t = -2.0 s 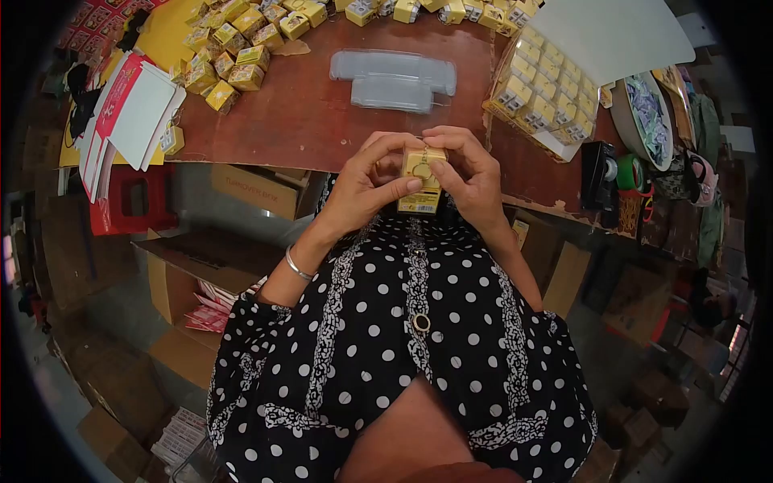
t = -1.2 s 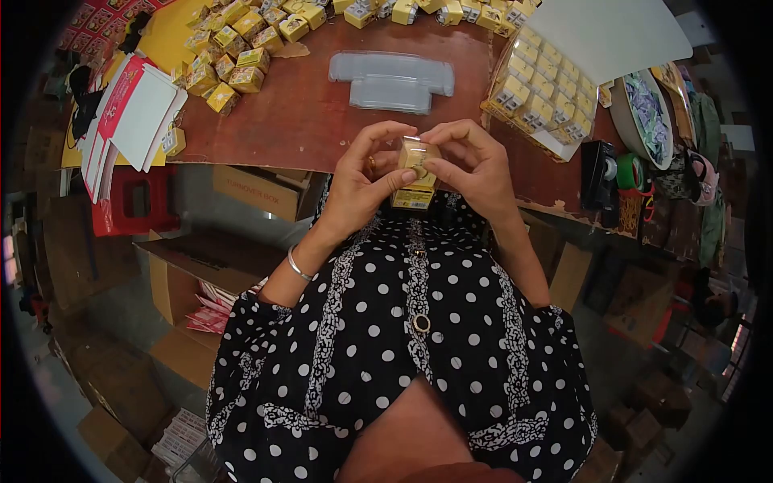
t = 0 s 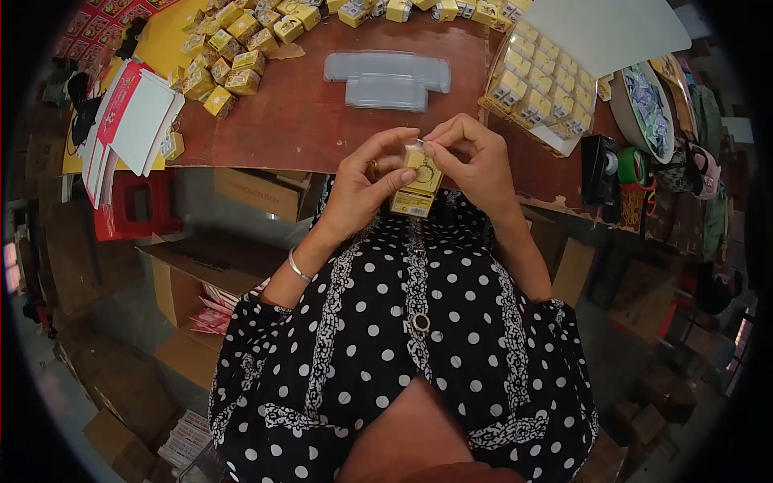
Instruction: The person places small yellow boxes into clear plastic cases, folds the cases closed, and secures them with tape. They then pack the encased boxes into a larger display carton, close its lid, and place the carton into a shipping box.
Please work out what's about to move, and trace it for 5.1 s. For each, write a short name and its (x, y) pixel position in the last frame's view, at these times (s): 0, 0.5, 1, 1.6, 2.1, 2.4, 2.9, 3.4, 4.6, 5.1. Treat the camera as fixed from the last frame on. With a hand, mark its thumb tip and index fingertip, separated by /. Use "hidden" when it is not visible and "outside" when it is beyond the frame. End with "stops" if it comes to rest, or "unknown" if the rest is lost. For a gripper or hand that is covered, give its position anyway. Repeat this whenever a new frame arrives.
clear plastic case filled with yellow boxes: (418, 179) (413, 171) (418, 163) (437, 169) (468, 183) (469, 187) (481, 193) (499, 166) (504, 173) (500, 188)
left hand: (414, 173)/(414, 133) (405, 160)/(405, 135) (408, 157)/(405, 131) (429, 163)/(428, 142) (458, 177)/(457, 162) (460, 184)/(462, 169) (472, 189)/(474, 175) (488, 178)/(490, 159) (495, 178)/(499, 151) (487, 205)/(500, 161)
right hand: (430, 150)/(433, 150) (429, 160)/(427, 147) (433, 157)/(440, 132) (450, 165)/(455, 145) (617, 192)/(614, 194) (609, 189)/(605, 196) (608, 207)/(603, 209) (615, 202)/(615, 196) (496, 187)/(515, 138) (507, 201)/(529, 145)

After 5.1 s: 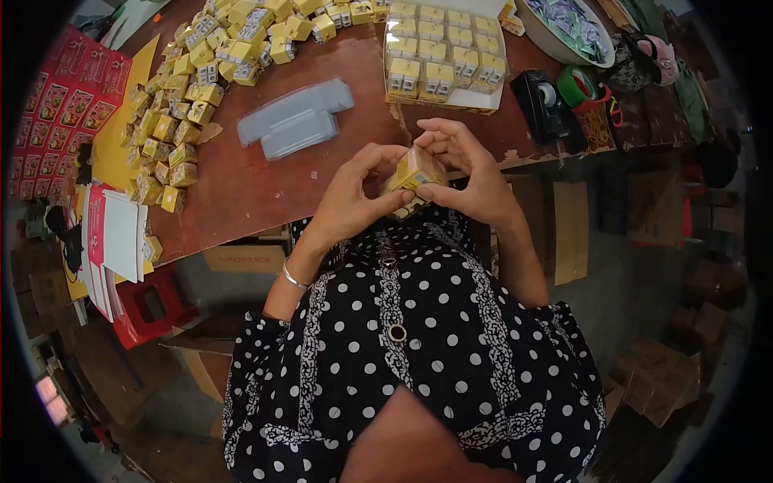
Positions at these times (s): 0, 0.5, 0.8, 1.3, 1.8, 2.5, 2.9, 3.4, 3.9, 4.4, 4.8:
clear plastic case filled with yellow boxes: (414, 179) (410, 184) (407, 181) (411, 182) (412, 158) (404, 152) (409, 158) (433, 180) (496, 86) (468, 89) (474, 84)
left hand: (411, 199)/(408, 151) (409, 205)/(405, 165) (408, 202)/(402, 162) (415, 202)/(409, 162) (408, 187)/(390, 144) (397, 179)/(374, 145) (406, 189)/(386, 152) (408, 195)/(432, 189) (380, 177)/(382, 149) (372, 173)/(373, 149) (284, 120)/(272, 96)
right hand: (423, 188)/(424, 123) (569, 120)/(565, 123) (563, 119)/(558, 123) (565, 139)/(561, 139) (568, 130)/(565, 124) (420, 161)/(423, 140) (410, 169)/(409, 134) (452, 125)/(416, 141) (506, 104)/(521, 76) (477, 100)/(475, 77) (484, 91)/(494, 68)

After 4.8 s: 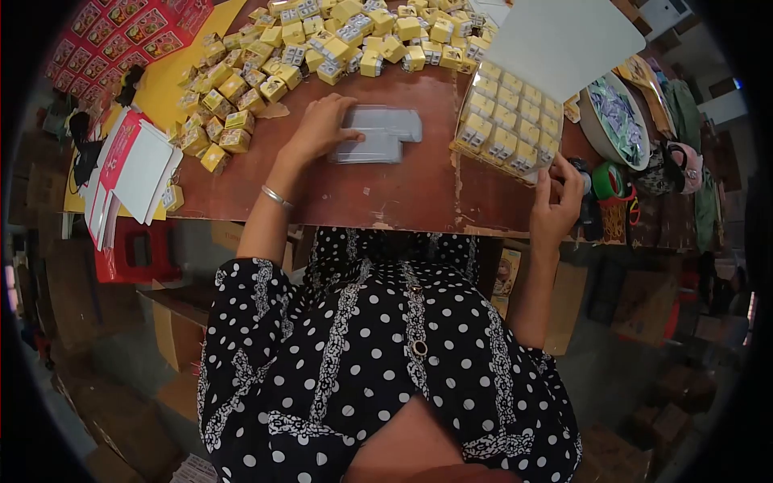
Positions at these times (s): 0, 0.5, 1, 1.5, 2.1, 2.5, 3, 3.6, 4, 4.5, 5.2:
clear plastic folding case: (367, 146) (386, 160) (409, 192) (411, 193) (340, 188) (324, 190) (307, 189) (309, 189) (312, 189) (315, 189) (376, 200)
small yellow printed box: (274, 88) (274, 88) (274, 88) (274, 88) (274, 88) (271, 89) (258, 107) (351, 110) (402, 172) (409, 186) (380, 156)
left hand: (356, 130)/(353, 103) (368, 152)/(367, 148) (404, 214)/(404, 157) (399, 198)/(400, 172) (332, 202)/(326, 177) (318, 196)/(306, 178) (303, 198)/(297, 179) (298, 196)/(298, 177) (300, 194)/(301, 176) (307, 192)/(303, 175) (367, 215)/(360, 176)
right hand: (543, 170)/(557, 154) (434, 166)/(433, 137) (427, 213)/(414, 173) (446, 162)/(434, 161) (384, 46)/(385, 29) (266, 95)/(262, 80) (255, 113)/(242, 93) (363, 109)/(344, 96) (412, 173)/(400, 155) (424, 204)/(439, 187) (389, 173)/(394, 138)

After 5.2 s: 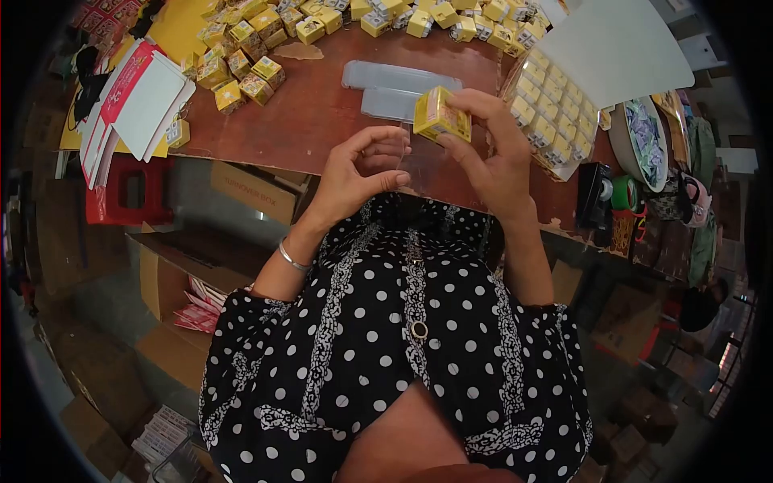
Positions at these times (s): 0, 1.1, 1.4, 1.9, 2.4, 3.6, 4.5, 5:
clear plastic folding case: (417, 162) (440, 159) (438, 164) (442, 169) (438, 150) (400, 163) (397, 162) (402, 174)
small yellow printed box: (442, 116) (440, 165) (438, 169) (442, 172) (438, 151) (393, 175) (395, 175) (398, 187)
small yellow box with keyring: hidden hidden hidden hidden hidden (443, 9) (452, 151) (458, 147)
left hand: (406, 176)/(403, 133) (431, 180)/(429, 139) (435, 183)/(425, 132) (434, 185)/(438, 140) (436, 165)/(431, 142) (393, 182)/(392, 142) (392, 168)/(393, 138) (394, 176)/(401, 147)
right hand: (446, 136)/(461, 100) (449, 159)/(459, 144) (444, 170)/(454, 156) (451, 156)/(453, 157) (454, 178)/(463, 142) (436, 17)/outside (453, 173)/(451, 143) (465, 166)/(463, 136)

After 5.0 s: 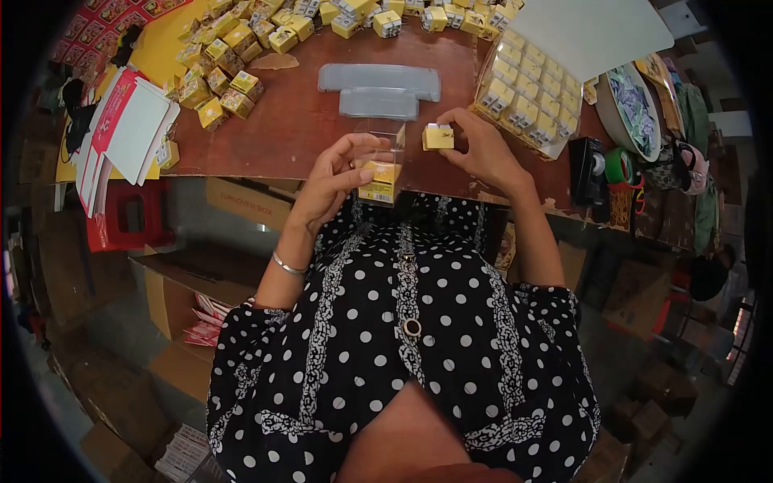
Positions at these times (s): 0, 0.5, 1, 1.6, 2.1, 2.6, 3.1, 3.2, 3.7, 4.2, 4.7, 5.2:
clear plastic folding case: (382, 169) (405, 164) (388, 163) (387, 157) (408, 165) (408, 151) (415, 161) (414, 161) (414, 170) (417, 177) (427, 162) (428, 162)
small yellow printed box: (379, 182) (405, 173) (391, 175) (383, 169) (403, 177) (406, 175) (413, 187) (412, 189) (411, 195) (413, 200) (424, 187) (426, 187)
small yellow box with keyring: (438, 136) (414, 125) (409, 116) (434, 115) (428, 111) (409, 137) (416, 151) (416, 153) (415, 160) (420, 167) (429, 152) (429, 152)
left hand: (374, 172)/(379, 143) (389, 182)/(405, 128) (360, 184)/(386, 120) (363, 163)/(380, 114) (402, 179)/(398, 131) (402, 160)/(385, 100) (413, 164)/(405, 125) (411, 164)/(398, 119) (416, 175)/(408, 122) (417, 177)/(419, 135) (425, 166)/(422, 132) (424, 165)/(422, 130)
right hand: (448, 154)/(442, 124) (433, 146)/(428, 114) (446, 138)/(443, 102) (451, 135)/(448, 100) (446, 128)/(448, 92) (433, 148)/(437, 100) (430, 148)/(438, 137) (430, 150)/(440, 140) (428, 148)/(432, 137) (433, 151)/(434, 151) (444, 158)/(454, 131) (443, 161)/(450, 135)

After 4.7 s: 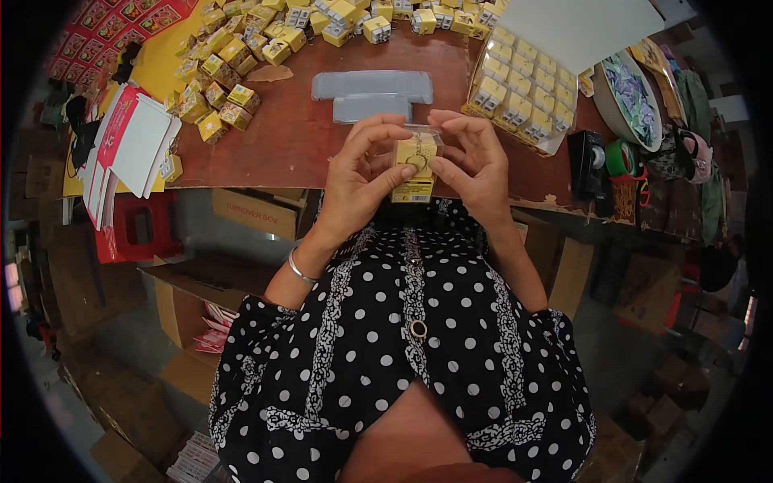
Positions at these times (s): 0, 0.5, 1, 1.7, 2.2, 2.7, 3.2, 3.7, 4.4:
clear plastic folding case: (415, 164) (417, 164) (436, 175) (465, 187) (468, 188) (477, 184) (483, 154) (482, 156) (483, 174)
small yellow printed box: (413, 190) (415, 189) (433, 197) (459, 206) (462, 209) (472, 206) (473, 171) (474, 182) (476, 196)
small yellow box with keyring: (417, 155) (417, 154) (436, 165) (467, 180) (470, 179) (478, 176) (486, 150) (484, 153) (484, 167)
left hand: (413, 169)/(408, 135) (412, 167)/(408, 133) (425, 180)/(431, 151) (453, 191)/(460, 167) (455, 188)/(461, 165) (464, 182)/(468, 157) (471, 175)/(477, 155) (472, 176)/(482, 164) (474, 182)/(480, 158)
right hand: (432, 160)/(441, 132) (431, 163)/(437, 136) (451, 174)/(456, 154) (601, 184)/(598, 191) (608, 200)/(603, 202) (600, 202)/(597, 203) (529, 176)/(526, 169) (494, 167)/(496, 160) (482, 177)/(486, 149)

